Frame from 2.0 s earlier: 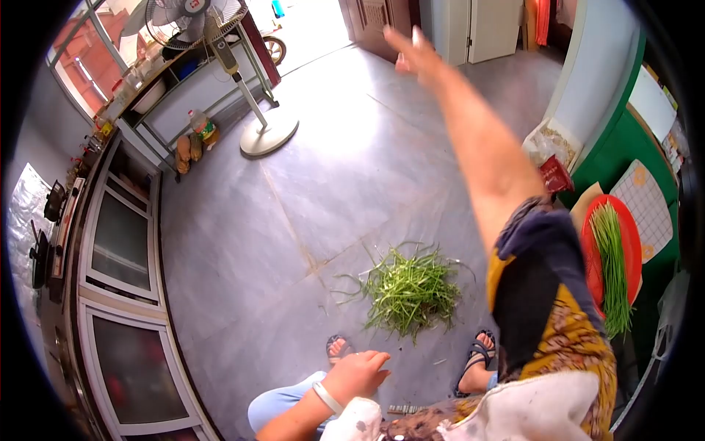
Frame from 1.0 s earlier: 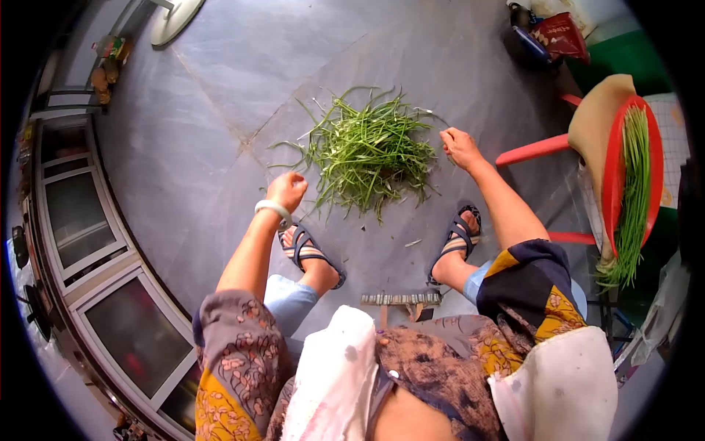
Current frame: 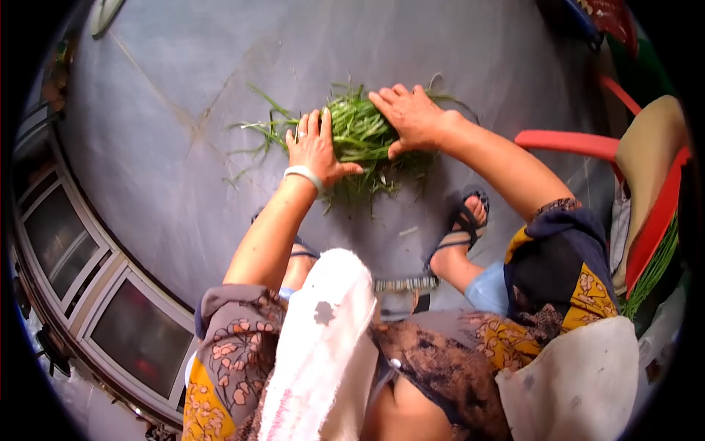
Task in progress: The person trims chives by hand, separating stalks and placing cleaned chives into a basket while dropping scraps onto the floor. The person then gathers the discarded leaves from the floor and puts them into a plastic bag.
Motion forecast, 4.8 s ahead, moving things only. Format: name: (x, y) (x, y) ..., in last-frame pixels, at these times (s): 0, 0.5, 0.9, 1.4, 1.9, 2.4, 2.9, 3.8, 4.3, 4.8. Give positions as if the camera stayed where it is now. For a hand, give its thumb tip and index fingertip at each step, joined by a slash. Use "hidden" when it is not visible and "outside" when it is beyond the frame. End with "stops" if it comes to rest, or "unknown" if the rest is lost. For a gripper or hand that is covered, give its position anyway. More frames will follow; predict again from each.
bunch of green chive scraps: (359, 135) (365, 139) (358, 138) (340, 134) (273, 147) (272, 141) (321, 158) (304, 167) (307, 197) (315, 183)
left hand: (358, 168)/(324, 110) (344, 158)/(329, 136) (378, 161)/(361, 139) (357, 148)/(352, 145) (281, 153)/(278, 147) (261, 151)/(255, 142) (319, 177)/(306, 165) (312, 176)/(307, 172) (311, 205)/(306, 207) (331, 189)/(329, 183)
right hand: (394, 149)/(376, 98) (399, 141)/(400, 129) (375, 164)/(381, 140) (357, 192)/(352, 169) (373, 163)/(366, 155) (457, 159)/(455, 150) (394, 187)/(395, 175) (368, 135)/(364, 130) (359, 142)/(346, 128) (336, 190)/(328, 181)

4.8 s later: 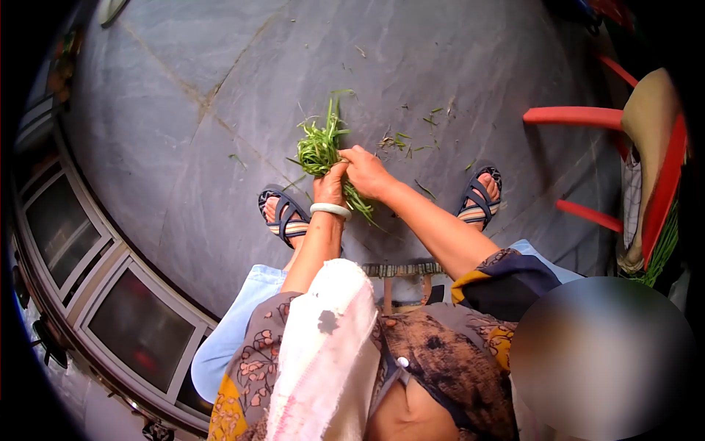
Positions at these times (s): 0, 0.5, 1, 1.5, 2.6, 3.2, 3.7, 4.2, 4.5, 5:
bunch of green chive scraps: (326, 157) (355, 138) (223, 163) (204, 162) (216, 176) (217, 180) (218, 182) (212, 188) (210, 187) (302, 179)
left hand: (343, 160)/(341, 156) (371, 148)/(366, 140) (237, 163)/(232, 150) (208, 161)/(207, 151) (219, 173)/(221, 163) (218, 174)/(222, 162) (219, 174)/(223, 163) (215, 183)/(216, 171) (213, 182)/(217, 170) (316, 182)/(311, 172)
right hand: (348, 161)/(340, 153) (380, 162)/(358, 140) (339, 160)/(330, 149) (306, 208)/(303, 201) (399, 130)/(410, 120) (430, 142)/(433, 138) (429, 175)/(428, 168) (408, 168)/(410, 155) (402, 170)/(402, 154) (348, 174)/(344, 144)

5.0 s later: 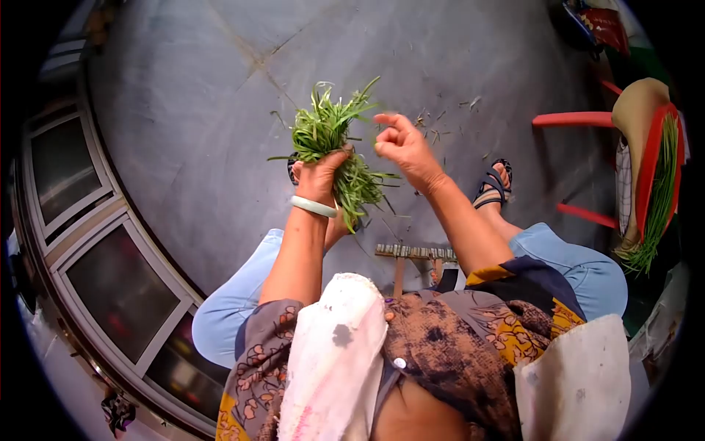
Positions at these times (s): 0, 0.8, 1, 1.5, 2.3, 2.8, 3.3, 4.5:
bunch of green chive scraps: (334, 146) (235, 146) (223, 163) (296, 155) (284, 86) (281, 47) (297, 45) (397, 17)
left hand: (348, 149)/(343, 140) (256, 143)/(253, 130) (251, 154)/(249, 139) (316, 163)/(315, 152) (317, 94)/(324, 89) (320, 42)/(323, 50) (318, 46)/(313, 40) (431, 64)/(439, 22)
right hand: (378, 146)/(377, 120) (365, 140)/(360, 130) (360, 178)/(355, 173) (394, 132)/(390, 129) (344, 114)/(329, 101) (436, 124)/(444, 118) (524, 28)/outside (430, 5)/(428, 5)

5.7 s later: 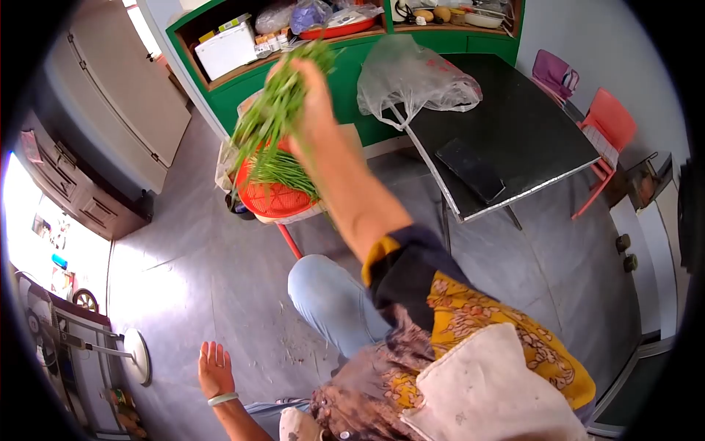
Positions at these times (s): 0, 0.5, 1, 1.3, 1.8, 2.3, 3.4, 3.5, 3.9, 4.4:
bunch of green chive scraps: (278, 101) (421, 37) (427, 82) (421, 78) (409, 65) stops
left hand: (199, 354)/(204, 341) (208, 343)/(214, 335) (222, 360)/(227, 355) (226, 362)/(230, 356) (225, 360)/(232, 360) (217, 370)/(212, 363) (231, 406)/(208, 392) (244, 409)/(225, 395) (230, 407)/(241, 408) (225, 404)/(227, 400)
right hand: (301, 60)/(284, 68) (394, 6)/outside (406, 92)/(414, 64) (410, 88)/(415, 54) (405, 32)/(414, 25) (340, 65)/(338, 56) (260, 283)/(258, 276) (286, 275)/(275, 268) (274, 262)/(269, 261) (261, 271)/(257, 273)

